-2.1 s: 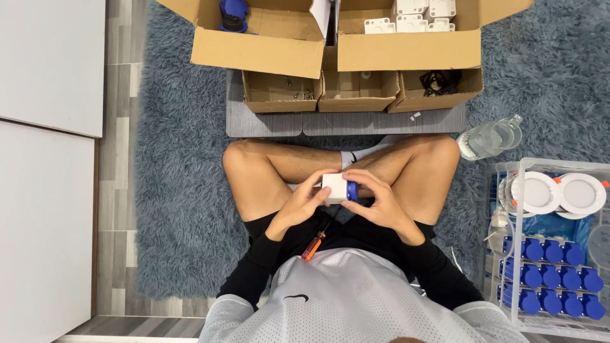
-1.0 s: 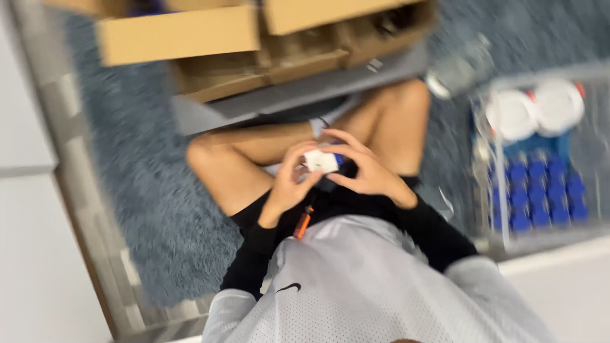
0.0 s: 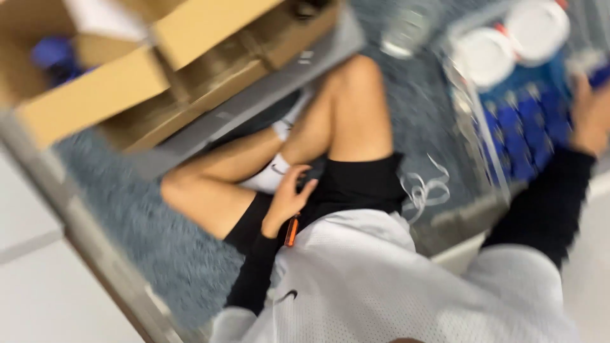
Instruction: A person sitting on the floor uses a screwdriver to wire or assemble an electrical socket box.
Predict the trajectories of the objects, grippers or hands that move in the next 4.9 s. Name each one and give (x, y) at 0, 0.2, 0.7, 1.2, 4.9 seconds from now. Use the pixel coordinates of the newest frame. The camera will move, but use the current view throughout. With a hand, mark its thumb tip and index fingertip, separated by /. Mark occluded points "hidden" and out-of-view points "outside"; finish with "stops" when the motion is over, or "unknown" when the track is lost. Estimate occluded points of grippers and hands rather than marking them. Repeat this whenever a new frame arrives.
assembled blue and white socket box: (593, 70) (555, 80) (560, 78) (571, 94) (571, 94)
clear glass water jug: (410, 27) (410, 27) (410, 27) (410, 27) (383, 282)
black-handled screwdriver: (303, 182) (300, 182) (294, 175) (286, 182) (289, 190)
left hand: (314, 183)/(308, 168) (304, 187)/(304, 175) (298, 193)/(302, 178) (283, 199)/(292, 188) (291, 197)/(295, 193)
right hand: (578, 74)/(607, 72) (550, 76)/(551, 81) (553, 82)/(586, 61) (382, 38)/outside (416, 289)/(398, 310)

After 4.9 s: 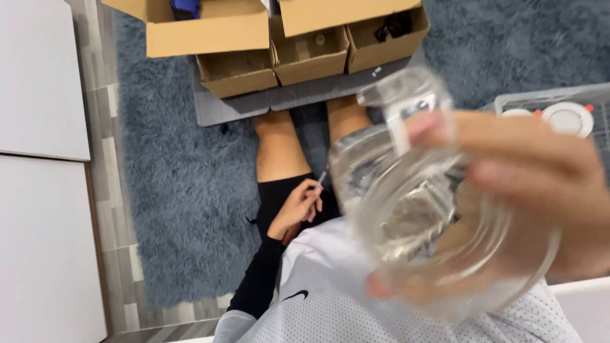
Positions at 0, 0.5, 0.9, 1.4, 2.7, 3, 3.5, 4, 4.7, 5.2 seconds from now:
clear glass water jug: (438, 200) (472, 76) (462, 75) (454, 79) stops
orange-handled screwdriver: hidden hidden hidden hidden hidden (312, 186) hidden hidden hidden (314, 203)
black-handled screwdriver: (317, 184) (264, 180) (268, 184) (270, 183) (250, 152) (289, 145) (323, 166) (313, 174) (323, 200) hidden
gray low table: (310, 94) (310, 94) (310, 94) (310, 94) (310, 94) (310, 94) (301, 88) (316, 105) (317, 145) (317, 145)
left hand: (317, 191)/(320, 190) (277, 186)/(270, 175) (279, 190)/(273, 190) (279, 187)/(274, 187) (256, 152)/(259, 154) (296, 145)/(310, 147) (259, 88)/(264, 90) (282, 108)/(278, 106) (291, 166)/(297, 161) (329, 182)/(329, 175)
right hand: (447, 245)/(486, 155) (461, 70)/(508, 42) (454, 69)/(487, 45) (448, 74)/(483, 49) (383, 120)/(380, 113) (324, 175)/(321, 159) (321, 180)/(325, 183) (315, 194)/(321, 196) (316, 210)/(319, 203) (315, 201)/(320, 195)

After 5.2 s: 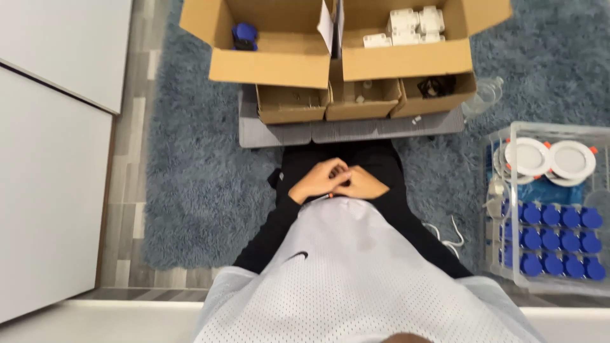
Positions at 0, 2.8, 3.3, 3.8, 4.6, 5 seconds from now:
orange-handled screwdriver: (329, 196) hidden hidden (348, 189) stops
right hand: (331, 193)/(336, 189) (335, 191)/(341, 191) (345, 192)/(349, 188) (436, 110)/(435, 100) (421, 98)/(433, 110) (424, 85)/(437, 93)

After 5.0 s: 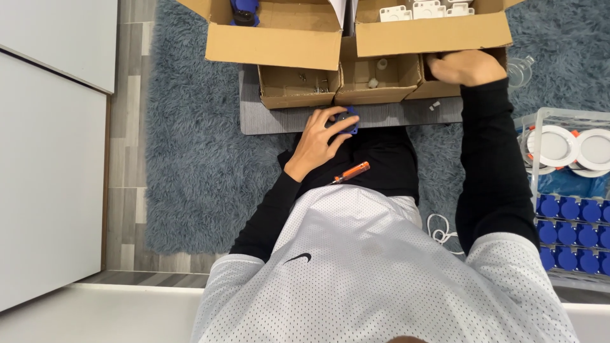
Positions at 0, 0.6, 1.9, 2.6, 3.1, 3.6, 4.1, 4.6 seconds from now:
black rubber gasket: hidden (452, 62) (360, 134) (354, 116) stops
left hand: (347, 135)/(356, 119) (349, 136)/(348, 117) (348, 139)/(354, 142) (344, 130)/(347, 126) (343, 126)/(346, 126) (344, 128)/(347, 128) (353, 134)/(343, 118) (351, 135)/(340, 111)
right hand: (437, 57)/(450, 67) (462, 62)/(455, 49) (372, 141)/(370, 132) (366, 127)/(364, 123) (364, 123)/(362, 122) (363, 125)/(361, 124) (364, 130)/(362, 129) (363, 131)/(362, 130)

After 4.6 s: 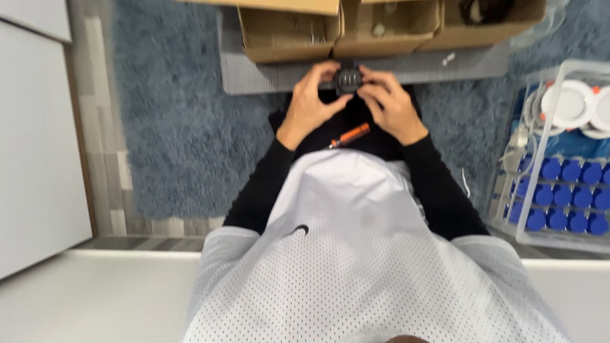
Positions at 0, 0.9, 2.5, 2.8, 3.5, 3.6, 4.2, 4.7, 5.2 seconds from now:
blue socket with black back: (349, 80) (349, 84) (336, 85) (341, 87) (330, 87) (325, 85) (325, 92) (347, 108) (351, 109)
black rubber gasket: (349, 79) (349, 83) (337, 85) (341, 87) (331, 87) (327, 85) hidden hidden hidden
white socket housing: hidden hidden outside outside outside outside (379, 96) (362, 111) (367, 106)
left hand: (349, 97)/(337, 68) (350, 101)/(337, 69) (323, 85)/(331, 58) (333, 93)/(336, 62) (329, 105)/(324, 65) (326, 107)/(320, 64) (339, 115)/(322, 75) (356, 125)/(350, 90) (356, 127)/(353, 97)
right hand: (363, 92)/(361, 91) (363, 93)/(363, 84) (383, 0)/outside outside outside unknown

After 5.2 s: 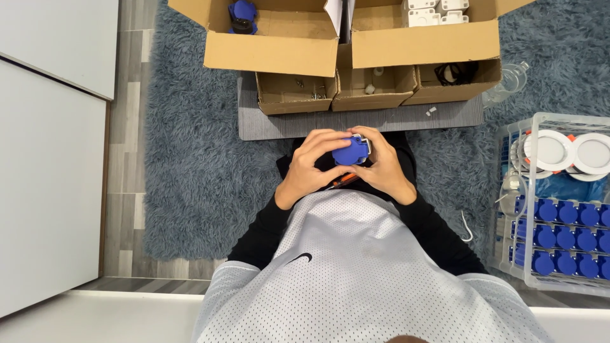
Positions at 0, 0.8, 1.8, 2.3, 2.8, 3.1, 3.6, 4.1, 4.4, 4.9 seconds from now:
blue socket with black back: (350, 151) (333, 155) (323, 145) (323, 146) (315, 145) (318, 148) (321, 152) (327, 159) (340, 165) (322, 146)
white socket housing: (363, 149) (336, 141) (332, 135) (332, 135) (325, 136) (328, 138) (328, 141) (331, 146) (338, 148) (332, 138)
small white plug cap: (369, 89) (369, 89) hidden hidden (368, 98) (347, 140) (342, 143) (346, 147) hidden hidden
left hand: (355, 166)/(351, 141) (343, 155)/(337, 121) (332, 139)/(329, 124) (332, 139)/(328, 125) (320, 136)/(321, 124) (324, 139)/(324, 126) (330, 146)/(328, 131) (341, 157)/(334, 138) (355, 167)/(341, 140) (339, 147)/(330, 126)
right hand: (339, 168)/(352, 131) (328, 161)/(337, 133) (342, 96)/(350, 106) (339, 96)/(355, 108) (364, 107)/(366, 95) (350, 147)/(348, 136) (349, 151)/(343, 141) (347, 153)/(347, 147) (354, 142)/(348, 145) (349, 167)/(351, 164)

